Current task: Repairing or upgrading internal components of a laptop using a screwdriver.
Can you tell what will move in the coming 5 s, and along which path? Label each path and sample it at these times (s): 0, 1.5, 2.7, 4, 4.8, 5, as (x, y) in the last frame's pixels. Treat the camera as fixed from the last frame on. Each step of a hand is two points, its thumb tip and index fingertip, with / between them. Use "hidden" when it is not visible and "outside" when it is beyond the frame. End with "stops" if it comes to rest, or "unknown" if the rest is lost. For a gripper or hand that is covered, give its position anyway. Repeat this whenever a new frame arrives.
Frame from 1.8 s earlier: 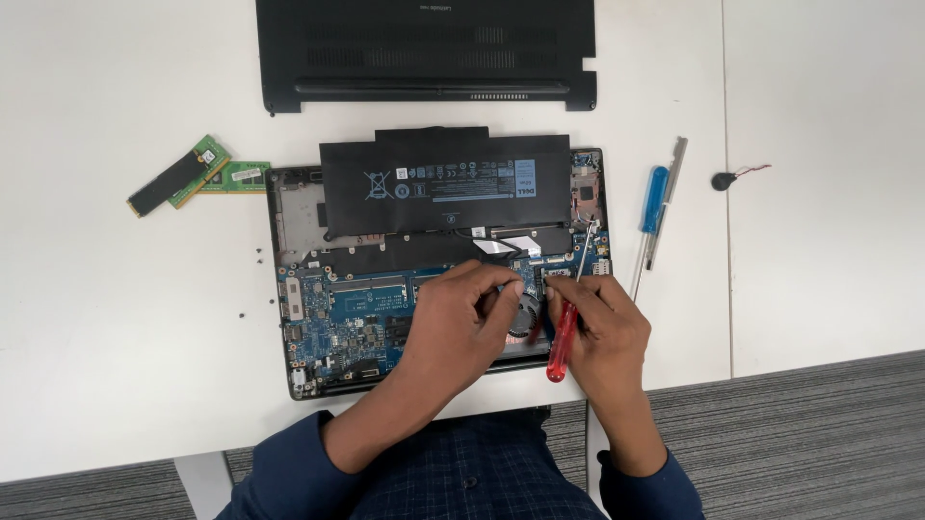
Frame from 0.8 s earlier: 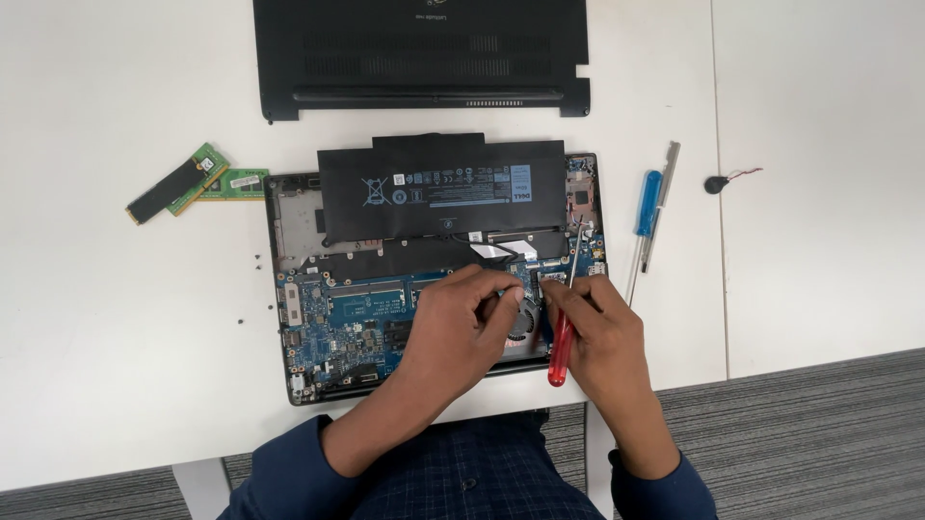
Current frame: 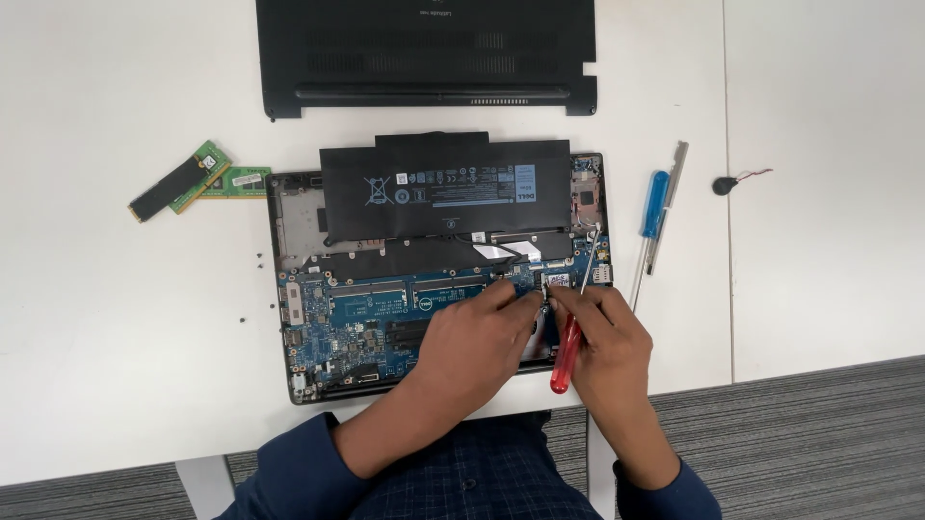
left hand: (528, 319)/(535, 296) (522, 310)/(534, 275) (519, 296)/(535, 277) (537, 270)/(542, 246) (533, 271)/(552, 232) (534, 273)/(560, 225)

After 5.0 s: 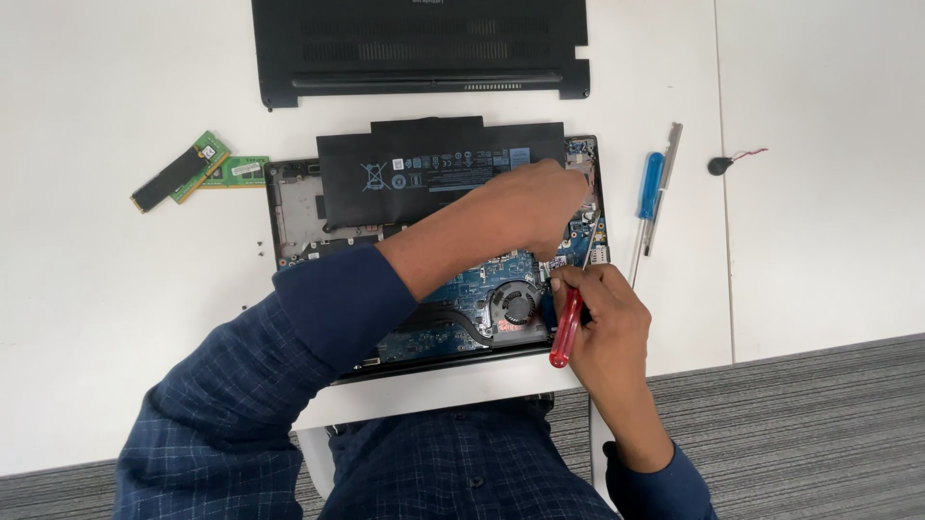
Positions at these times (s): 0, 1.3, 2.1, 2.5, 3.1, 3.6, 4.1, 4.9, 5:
left hand: (535, 259)/(560, 210) (538, 267)/(552, 222) (542, 268)/(554, 229) (532, 251)/(521, 240) (533, 262)/(534, 234) (538, 274)/(552, 213) (535, 266)/(549, 216) (540, 266)/(522, 249) (540, 258)/(526, 243)

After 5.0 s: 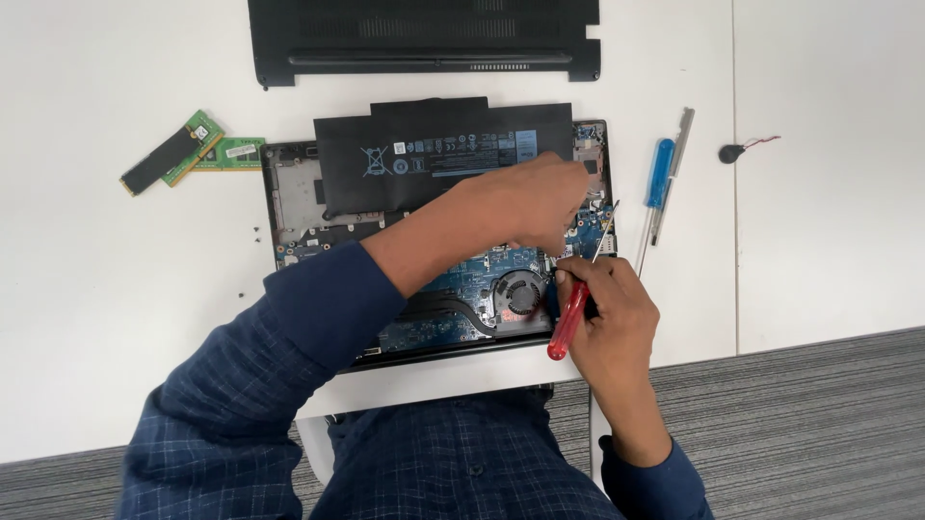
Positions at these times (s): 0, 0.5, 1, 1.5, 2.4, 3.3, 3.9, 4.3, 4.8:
red-handled screwdriver: (581, 290) (595, 294) (601, 287) (611, 287) (629, 304) (581, 290) (622, 281) (668, 260) (704, 256)
blue-handled screwdriver: (656, 199) (656, 199) (656, 199) (656, 199) (656, 199) (656, 199) (656, 199) (646, 200) (631, 196)
left hand: (546, 251)/(533, 236) (544, 246)/(529, 239) (553, 261)/(541, 265) (577, 266)/(564, 271) (552, 269)/(537, 278) (548, 246)/(553, 239) (551, 254)/(544, 260) (547, 249)/(536, 263) (547, 242)/(538, 254)
right hand: (559, 274)/(562, 261) (573, 272)/(582, 254) (581, 265)/(588, 258) (589, 272)/(592, 259) (594, 289)/(602, 275) (555, 279)/(565, 270) (603, 272)/(613, 253) (678, 259)/(661, 233) (561, 269)/(565, 261)

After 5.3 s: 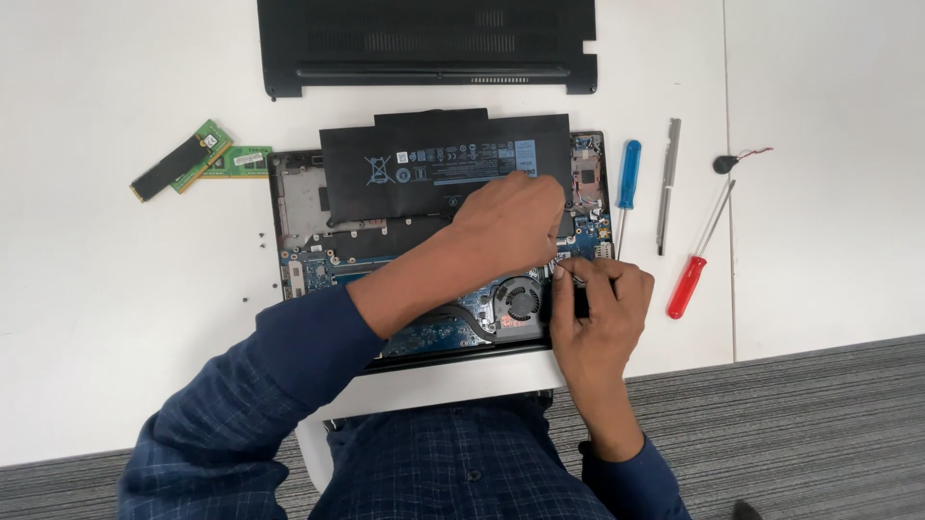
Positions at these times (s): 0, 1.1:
left hand: (537, 241)/(537, 235) (538, 246)/(548, 204)

